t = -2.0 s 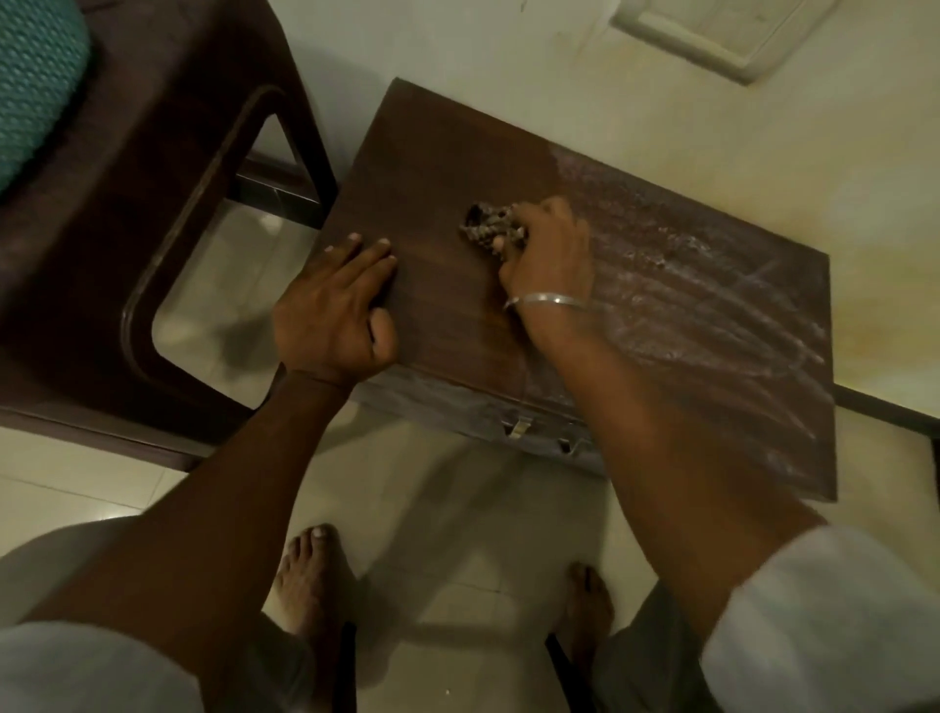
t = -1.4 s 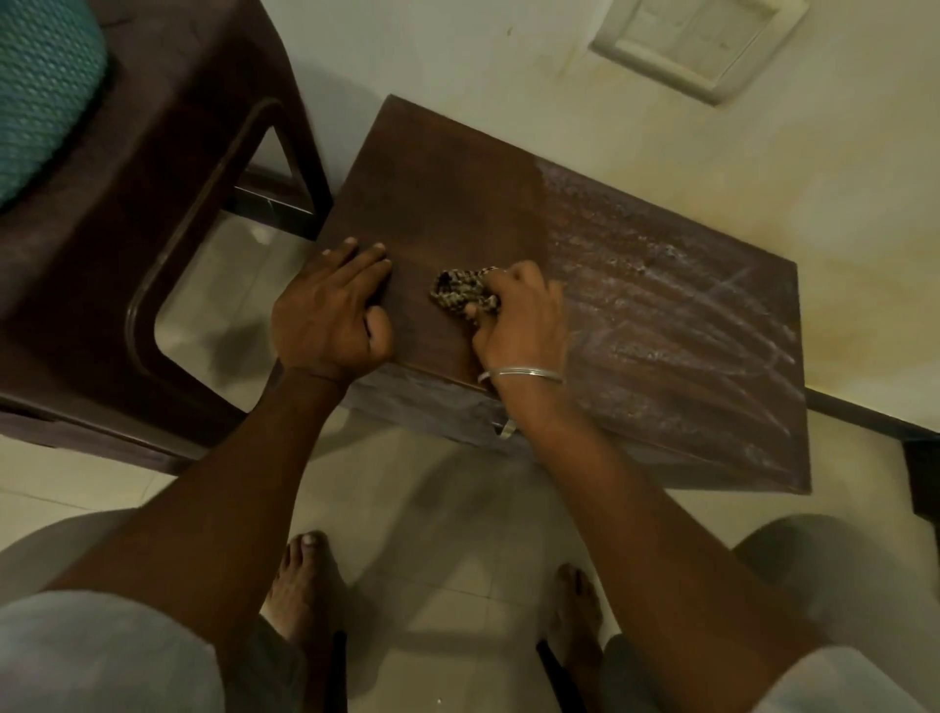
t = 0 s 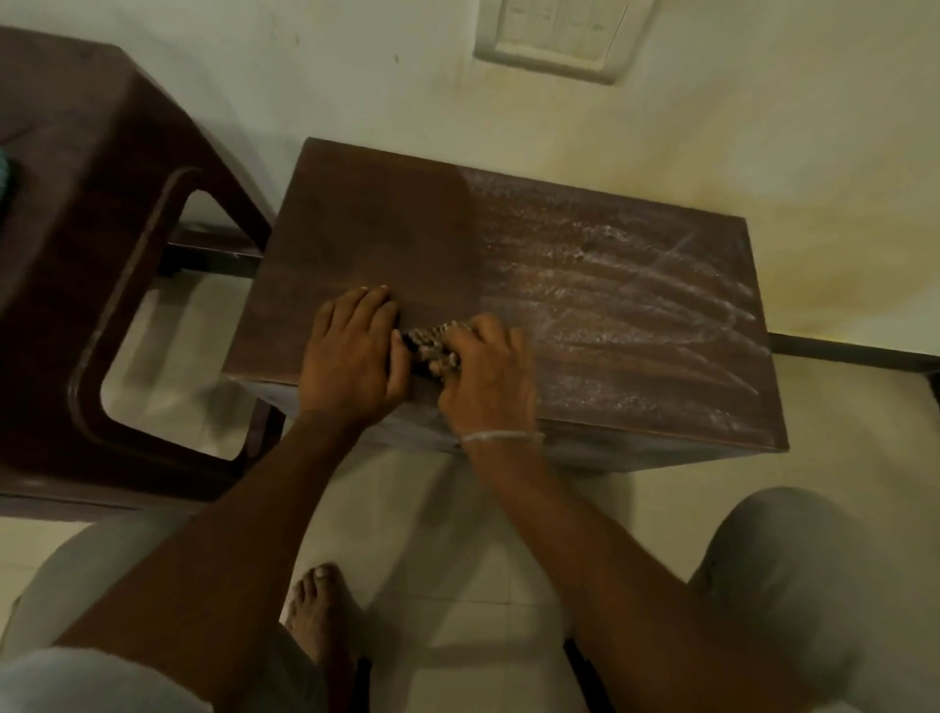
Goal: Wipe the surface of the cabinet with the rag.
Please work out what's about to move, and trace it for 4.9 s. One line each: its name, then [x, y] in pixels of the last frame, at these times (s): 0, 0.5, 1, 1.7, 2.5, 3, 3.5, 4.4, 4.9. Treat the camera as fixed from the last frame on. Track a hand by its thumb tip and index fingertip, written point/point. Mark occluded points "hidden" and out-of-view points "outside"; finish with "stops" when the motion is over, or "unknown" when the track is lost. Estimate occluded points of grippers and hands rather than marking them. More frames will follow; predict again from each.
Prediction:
black and white checkered rag: [432, 350] [459, 345] [456, 310] [468, 260] [473, 197] [476, 188] [487, 205] [490, 298] [500, 338]
left hand: [395, 333]/[385, 314] [412, 331]/[402, 302] [416, 327]/[411, 290] [437, 279]/[429, 245] [438, 262]/[434, 229] [444, 281]/[440, 246] [446, 298]/[439, 255] [455, 324]/[445, 283] [463, 332]/[448, 293]
right hand: [459, 374]/[446, 347] [483, 373]/[468, 341] [483, 332]/[471, 307] [482, 270]/[477, 249] [487, 205]/[488, 184] [490, 196]/[492, 178] [500, 209]/[502, 188] [510, 316]/[505, 288] [517, 359]/[511, 332]

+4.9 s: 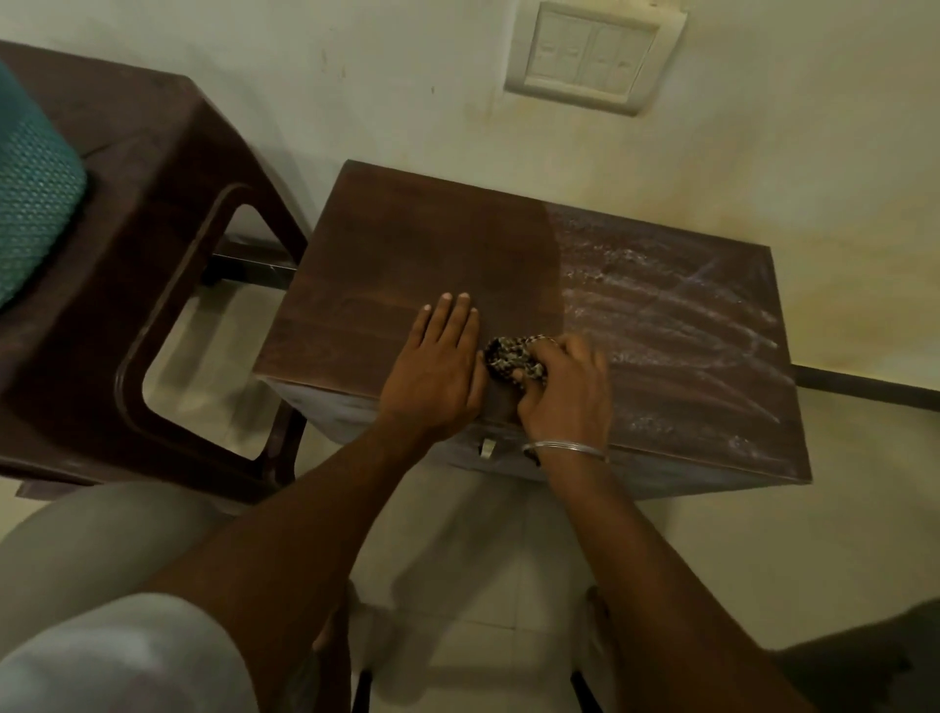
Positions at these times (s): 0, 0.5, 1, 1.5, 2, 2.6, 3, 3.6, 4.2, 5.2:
black and white checkered rag: [515, 359] [538, 372] [558, 381] [563, 360] [564, 321] [564, 274] [565, 243] [560, 218] [559, 226] [594, 251]
left hand: [480, 351]/[467, 314] [512, 359]/[492, 320] [537, 369]/[520, 328] [538, 367]/[527, 318] [538, 366]/[530, 312] [541, 346]/[529, 300] [543, 348]/[531, 299] [550, 334]/[537, 288] [559, 328]/[542, 277] [569, 306]/[551, 258]
right hand: [531, 380]/[526, 353] [554, 396]/[544, 366] [581, 408]/[569, 373] [589, 385]/[579, 352] [583, 338]/[578, 312] [578, 293]/[578, 270] [577, 254]/[580, 234] [571, 229]/[573, 210] [568, 233]/[571, 214] [606, 261]/[605, 238]

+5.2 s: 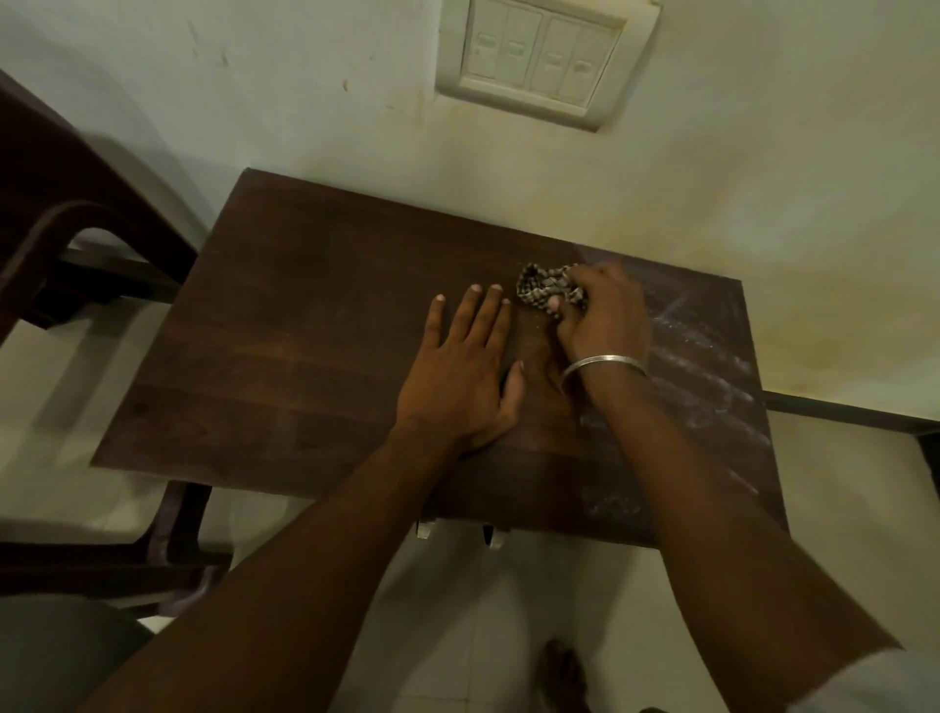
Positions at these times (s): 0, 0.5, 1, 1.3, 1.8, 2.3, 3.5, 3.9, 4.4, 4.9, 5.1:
black and white checkered rag: [551, 288] [558, 308] [560, 355] [564, 339] [564, 395] [567, 433] [633, 479] [630, 439] [627, 383] [626, 350] [622, 338]
left hand: [520, 361]/[501, 298] [520, 365]/[504, 303] [525, 424]/[504, 351] [528, 450]/[506, 374] [536, 450]/[512, 370] [539, 457]/[516, 394] [608, 473]/[580, 405] [635, 464]/[595, 386] [626, 439]/[588, 363] [637, 415]/[586, 325] [636, 409]/[585, 320]
right hand: [564, 301]/[564, 273] [571, 319]/[572, 292] [569, 369]/[573, 344] [576, 355]/[575, 332] [573, 412]/[574, 391] [581, 451]/[581, 425] [641, 509]/[642, 471] [642, 457]/[638, 426] [633, 399]/[631, 371] [633, 368]/[632, 339] [633, 354]/[629, 327]

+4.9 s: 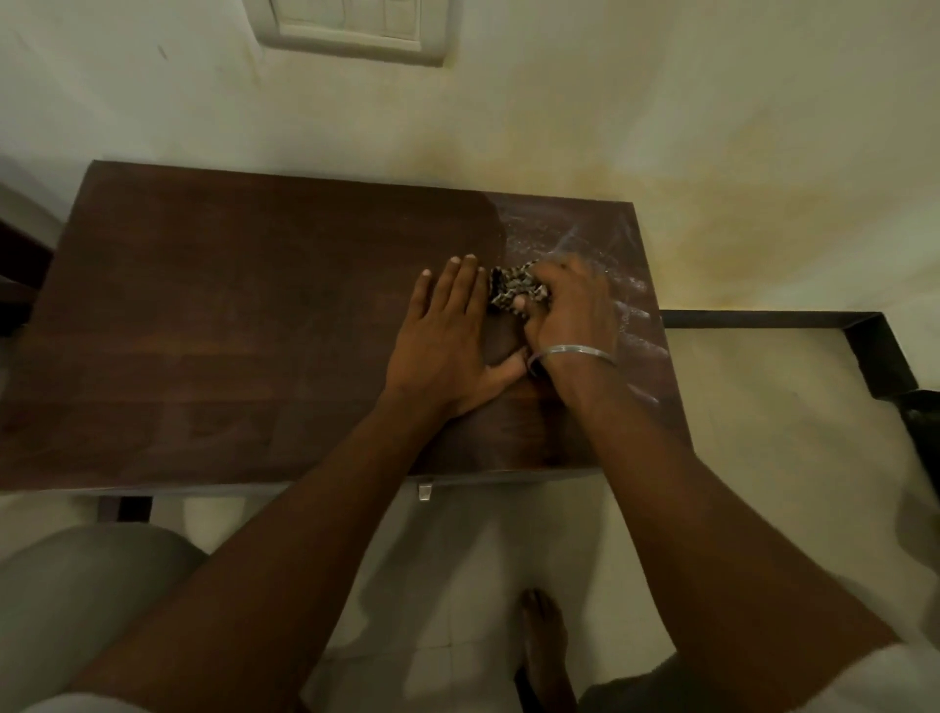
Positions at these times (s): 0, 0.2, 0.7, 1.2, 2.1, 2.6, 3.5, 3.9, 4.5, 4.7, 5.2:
black and white checkered rag: [519, 287] [516, 276] [512, 223] [495, 184] [537, 226] [547, 224] [561, 321] [577, 372] [599, 396] [601, 401] [634, 428]
left hand: [529, 346]/[477, 268] [530, 341]/[477, 264] [519, 297]/[471, 225] [517, 290]/[470, 222] [532, 314]/[484, 243] [530, 315]/[484, 246] [552, 382]/[508, 318] [549, 384]/[523, 330] [599, 416]/[568, 357] [598, 414]/[567, 352] [642, 442]/[607, 371]
right hand: [527, 303]/[523, 275] [528, 290]/[521, 264] [514, 232]/[514, 211] [507, 193]/[508, 168] [545, 234]/[547, 209] [551, 231]/[555, 209] [573, 333]/[573, 304] [591, 387]/[585, 360] [597, 410]/[587, 384] [604, 423]/[594, 390] [643, 446]/[633, 411]

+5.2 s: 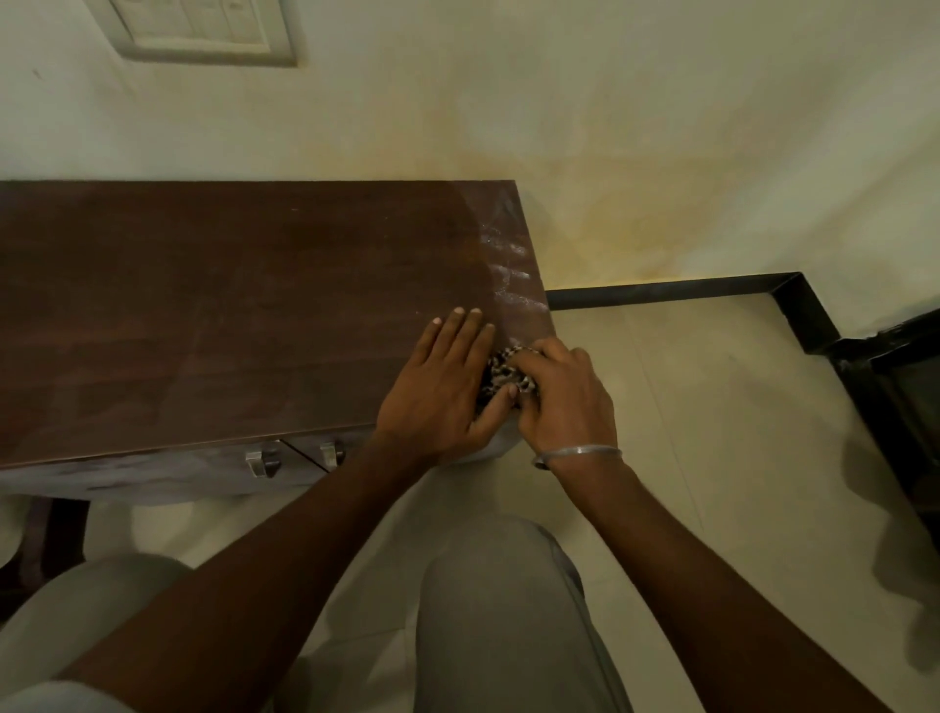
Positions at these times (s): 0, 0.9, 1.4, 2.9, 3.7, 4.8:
black and white checkered rag: [508, 373] [523, 335] [513, 301] [491, 180] [483, 244] [338, 367]
left hand: [509, 382]/[484, 326] [538, 347]/[490, 293] [499, 305]/[471, 265] [455, 209]/[441, 175] [440, 260]/[419, 218] [196, 387]/[173, 342]
right hand: [517, 389]/[506, 359] [531, 345]/[523, 316] [521, 309]/[514, 285] [496, 186]/[497, 177] [499, 256]/[490, 238] [343, 381]/[345, 358]

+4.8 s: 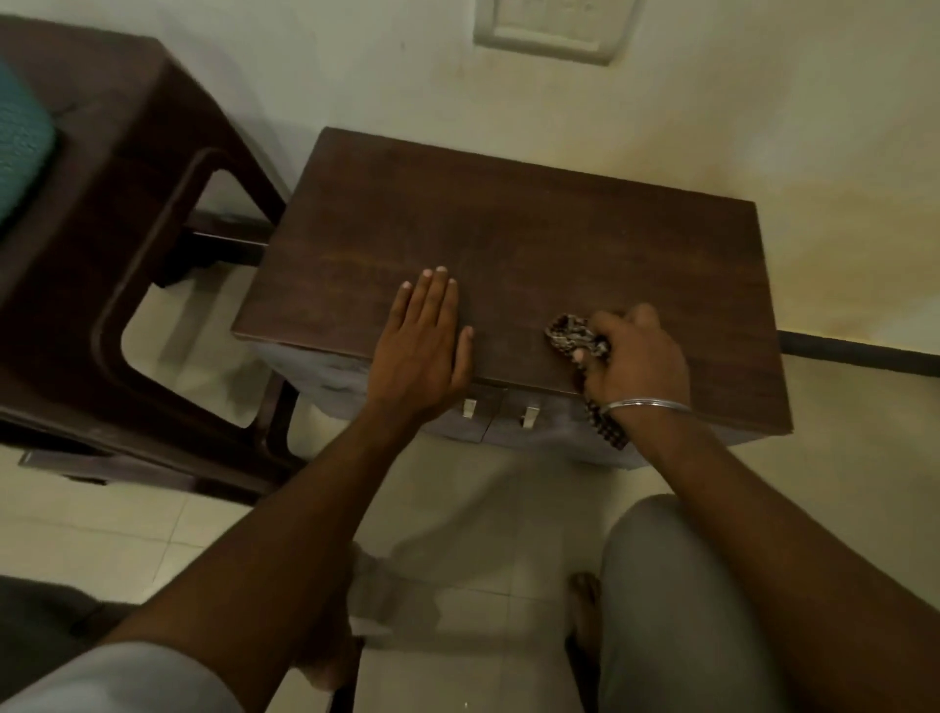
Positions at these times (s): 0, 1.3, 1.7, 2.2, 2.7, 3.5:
black and white checkered rag: [579, 341] [433, 246] [592, 270] [509, 345] [452, 416] [465, 426]
left hand: [466, 326]/[445, 285] [416, 243]/[406, 212] [578, 273]/[566, 238] [433, 327]/[424, 296] [425, 315]/[418, 307] [458, 333]/[451, 312]
right hand: [581, 355]/[587, 334] [443, 254]/[442, 239] [589, 281]/[597, 265] [517, 361]/[524, 334] [460, 438]/[463, 416] [455, 429]/[493, 412]

